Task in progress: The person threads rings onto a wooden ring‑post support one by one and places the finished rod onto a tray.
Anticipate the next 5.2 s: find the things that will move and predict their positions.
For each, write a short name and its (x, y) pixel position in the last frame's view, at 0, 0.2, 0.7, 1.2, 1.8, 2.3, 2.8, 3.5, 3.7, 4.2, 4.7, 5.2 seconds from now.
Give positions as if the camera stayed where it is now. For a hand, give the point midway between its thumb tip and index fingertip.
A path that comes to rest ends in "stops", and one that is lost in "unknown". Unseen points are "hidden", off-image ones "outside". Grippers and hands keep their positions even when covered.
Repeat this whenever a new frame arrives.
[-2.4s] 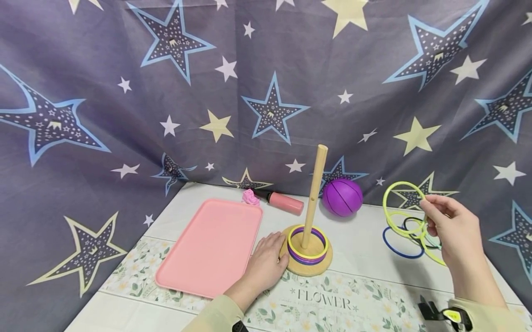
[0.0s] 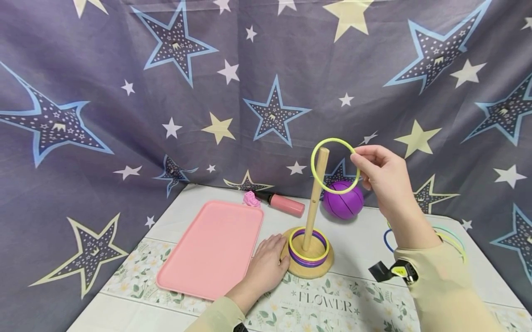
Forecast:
pale lime-green ring: (336, 166) (332, 167) (329, 175) (327, 185) (330, 195) (331, 203) (328, 210) (321, 225) (319, 229) (315, 237) stops
right hand: (344, 155) (340, 157) (337, 166) (335, 176) (336, 188) (337, 196) (332, 203) (326, 218) (322, 222) (318, 228) (318, 231) (318, 233)

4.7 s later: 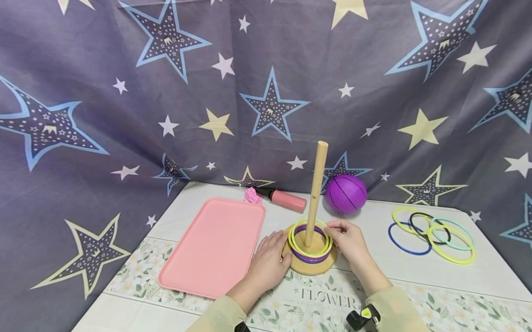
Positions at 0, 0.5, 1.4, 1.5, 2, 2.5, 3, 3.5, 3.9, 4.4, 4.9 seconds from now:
pale lime-green ring: (312, 238) (313, 239) (321, 245) stops
right hand: (319, 227) (320, 229) (326, 225) (329, 224) (350, 222) (380, 223) (410, 227) (436, 231) (445, 235) (450, 241) (451, 243)

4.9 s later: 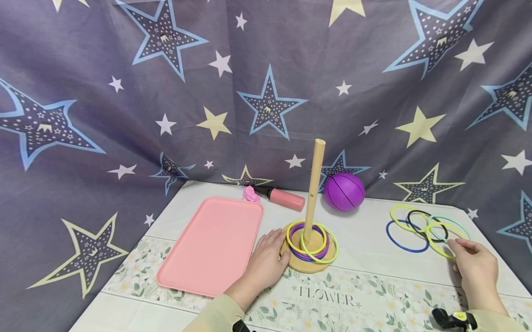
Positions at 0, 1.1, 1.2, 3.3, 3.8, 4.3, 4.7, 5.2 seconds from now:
bright neon-yellow ring: (449, 241) (445, 239) (443, 244) (440, 242) (436, 233) (431, 228) (426, 224) (415, 218)
right hand: (448, 240) (462, 249) (461, 250) (453, 242) (450, 231) (443, 226) (437, 221) (425, 214)

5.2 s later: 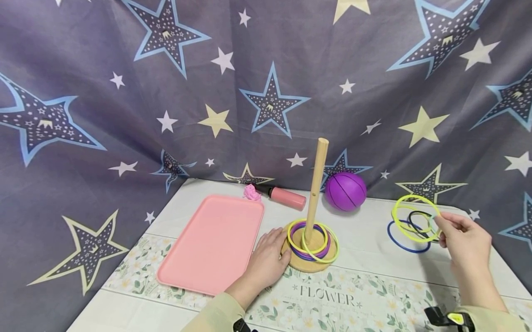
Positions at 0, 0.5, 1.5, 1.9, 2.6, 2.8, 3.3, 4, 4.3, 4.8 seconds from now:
bright neon-yellow ring: (418, 219) (411, 211) (390, 168) (369, 154) (337, 151) (333, 155) (326, 171) (319, 200) (316, 213) (312, 222)
right hand: (428, 215) (420, 205) (399, 158) (378, 143) (346, 140) (342, 145) (335, 161) (326, 191) (322, 203) (319, 213)

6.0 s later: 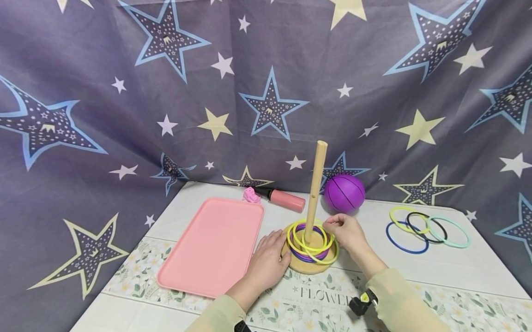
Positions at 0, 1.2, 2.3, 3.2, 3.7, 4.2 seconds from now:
right hand: (320, 225) (351, 221) (396, 224) (420, 234) (420, 239) (420, 240)

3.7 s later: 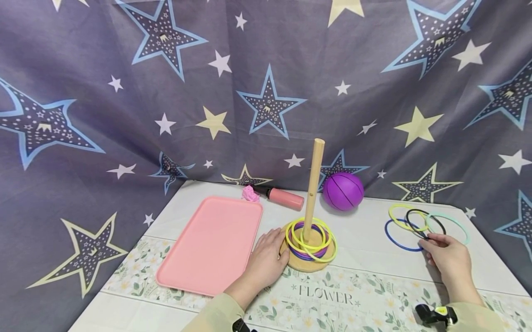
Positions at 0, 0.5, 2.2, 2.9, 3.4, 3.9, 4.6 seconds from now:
dark blue ring: (406, 235) (405, 237) (406, 245) (405, 232) (400, 223) (397, 211) (385, 187)
right hand: (419, 237) (419, 238) (414, 236) (409, 228) (403, 218) (399, 205) (387, 179)

